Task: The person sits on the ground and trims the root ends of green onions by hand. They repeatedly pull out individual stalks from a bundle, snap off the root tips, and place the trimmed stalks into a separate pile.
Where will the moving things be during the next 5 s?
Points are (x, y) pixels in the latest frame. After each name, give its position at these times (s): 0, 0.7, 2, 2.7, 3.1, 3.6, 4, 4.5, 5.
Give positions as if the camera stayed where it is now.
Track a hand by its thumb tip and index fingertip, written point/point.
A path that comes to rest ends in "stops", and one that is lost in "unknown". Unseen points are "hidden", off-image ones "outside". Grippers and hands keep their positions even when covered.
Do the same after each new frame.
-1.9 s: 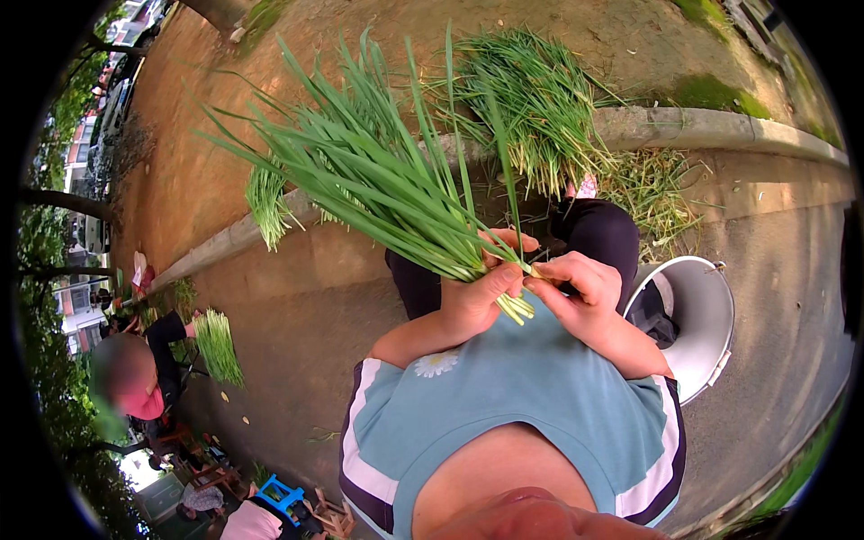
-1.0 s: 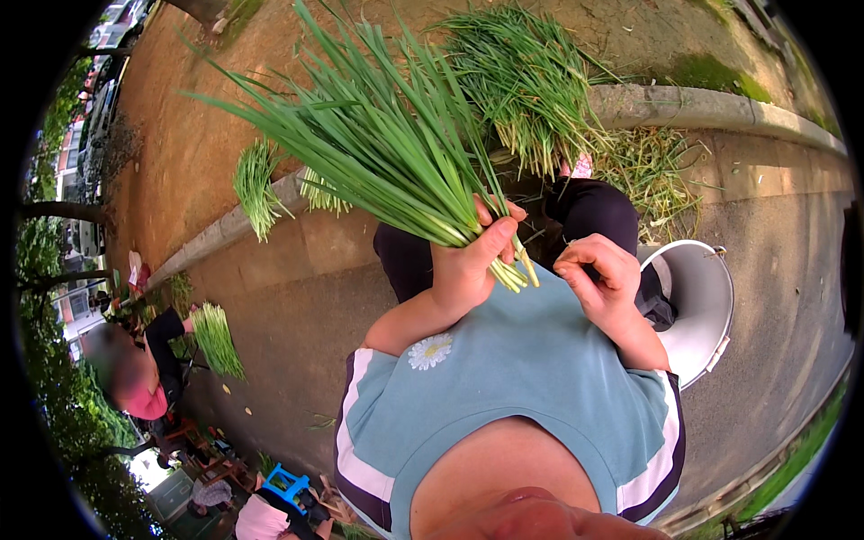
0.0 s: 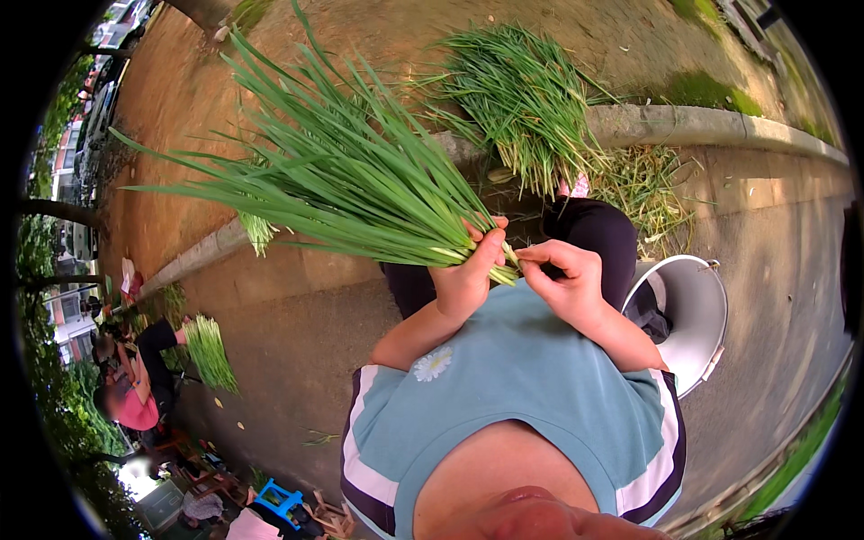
bunch of green onions: (389, 196) (384, 193) (374, 201) (386, 204) (399, 199) (399, 190) (427, 193) (415, 186) (436, 161)
left hand: (495, 238)/(474, 234) (470, 230)/(453, 227) (477, 248)/(460, 244) (481, 247)/(468, 233) (483, 240)/(458, 206) (485, 230)/(474, 210) (491, 234)/(491, 213) (484, 207)/(494, 199) (496, 200)/(503, 205)
right hand: (529, 263)/(524, 254) (535, 230)/(531, 223) (516, 275)/(514, 263) (505, 279)/(508, 268) (503, 269)/(503, 260) (483, 259)/(480, 221) (498, 256)/(490, 254) (532, 198)/(502, 197) (530, 184)/(493, 197)

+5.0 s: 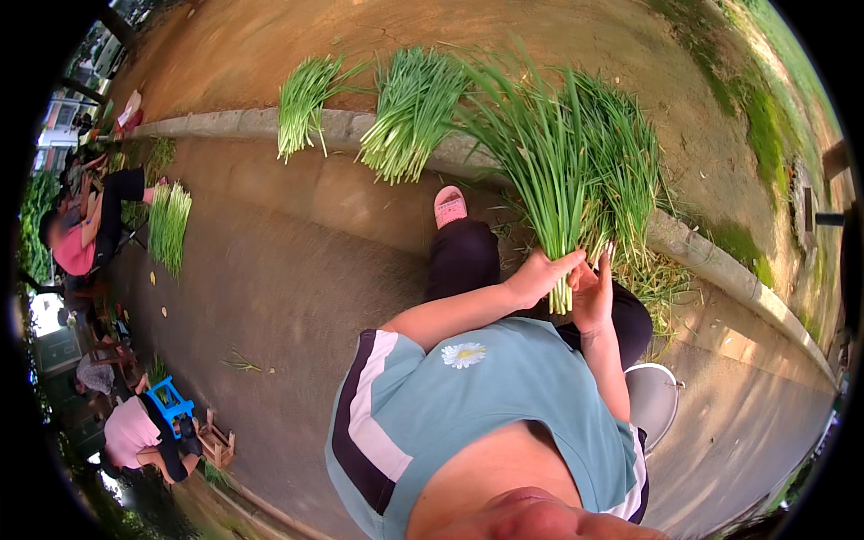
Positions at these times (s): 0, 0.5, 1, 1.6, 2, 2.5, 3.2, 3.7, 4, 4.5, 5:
bunch of green onions: (547, 189) (605, 225) (663, 250) (649, 250) (630, 242) (616, 211) (587, 215) (543, 168) (498, 151) (497, 142) (490, 155)
left hand: (579, 256)/(581, 262) (585, 296)/(575, 306) (536, 266)/(539, 277) (579, 269)/(585, 278) (561, 276)/(565, 285) (571, 302)/(580, 268) (568, 278)/(553, 286) (525, 188)/(520, 210) (483, 159)/(490, 184) (501, 171)/(497, 196) (510, 179)/(504, 199)
right hand: (606, 257)/(567, 246) (591, 260)/(566, 237) (668, 245)/(660, 235) (622, 257)/(611, 252) (612, 253)/(598, 249) (577, 254)/(574, 240) (559, 244)/(539, 237) (668, 202)/(661, 190) (645, 231)/(655, 227) (630, 229)/(638, 220) (634, 232)/(639, 232)

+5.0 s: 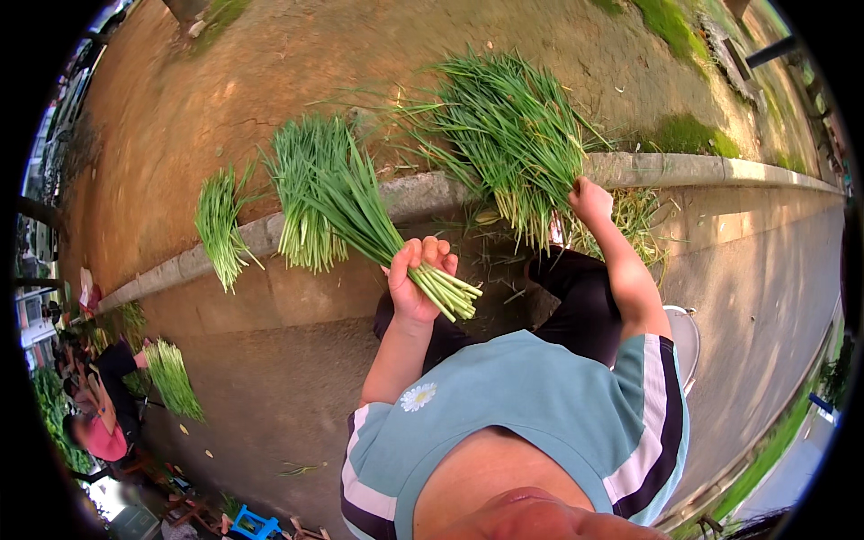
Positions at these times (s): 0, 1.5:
bunch of green onions: (378, 232) (411, 209)
single green onion stalk: (572, 155) (507, 222)
left hand: (409, 245)/(413, 266) (507, 277)/(507, 267)
right hand: (575, 193)/(580, 190) (531, 302)/(518, 293)

